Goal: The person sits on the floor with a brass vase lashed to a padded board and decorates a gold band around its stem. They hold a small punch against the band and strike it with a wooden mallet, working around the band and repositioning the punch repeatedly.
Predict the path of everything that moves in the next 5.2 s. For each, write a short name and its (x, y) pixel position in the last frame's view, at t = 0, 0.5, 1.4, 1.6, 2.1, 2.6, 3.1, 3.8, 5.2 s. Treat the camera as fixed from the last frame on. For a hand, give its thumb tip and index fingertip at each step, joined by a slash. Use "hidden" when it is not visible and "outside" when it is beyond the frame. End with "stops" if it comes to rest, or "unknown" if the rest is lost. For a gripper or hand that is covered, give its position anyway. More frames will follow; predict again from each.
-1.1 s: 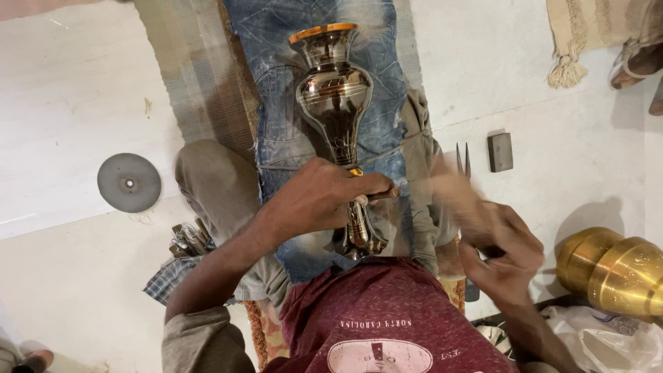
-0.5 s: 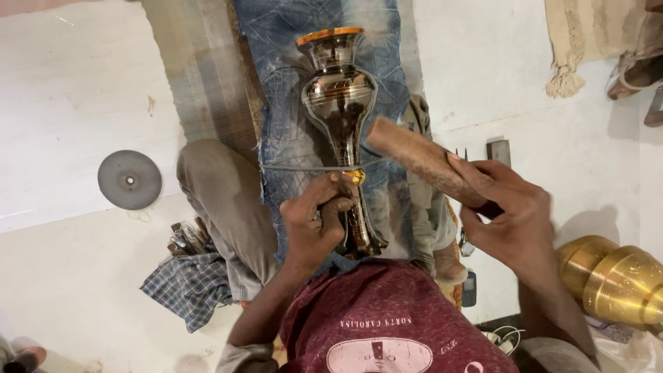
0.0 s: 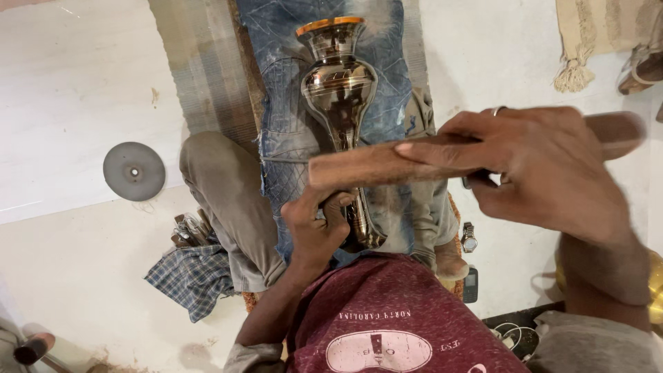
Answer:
wooden mallet: (466, 151) (440, 170) (372, 205) (509, 262) outside outside (386, 258) (373, 269) (413, 122)
small metal punch: hidden hidden hidden (288, 188) (291, 202) (298, 206) (279, 218) (327, 182) (331, 185)
left hand: (338, 187)/(341, 172) (347, 208)/(365, 179) (321, 184)/(322, 169) (304, 193)/(292, 181) (305, 207)/(289, 193) (310, 211)/(293, 196) (291, 225)/(275, 206) (339, 195)/(332, 170) (335, 193)/(342, 185)
right hand: (464, 159)/(420, 138) (474, 193)/(457, 162) (399, 248)/(380, 176) outside/(389, 270) outside outside (381, 255)/(390, 233) (381, 251)/(385, 229) (450, 154)/(368, 118)

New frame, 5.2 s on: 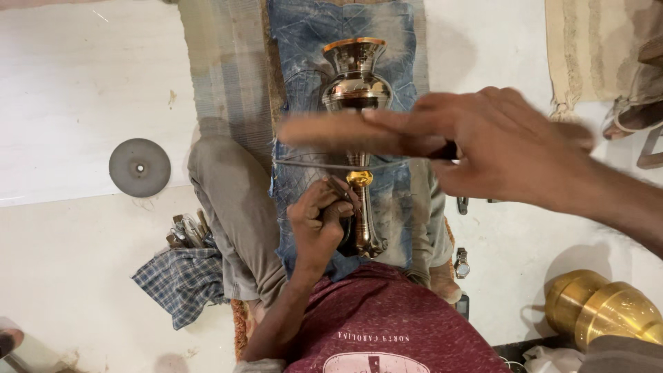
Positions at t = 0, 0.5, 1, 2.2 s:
wooden mallet: (425, 135) (416, 136) (428, 149) (466, 217)
small metal punch: (340, 191) (343, 193) (348, 193) (378, 206)
left hand: (342, 199)/(350, 191) (344, 202)/(351, 189) (343, 201)/(352, 186) (358, 210)/(379, 201)
right hand: (456, 166)/(383, 128) (447, 159)/(372, 120) (449, 170)/(383, 129) (469, 255)/(472, 219)

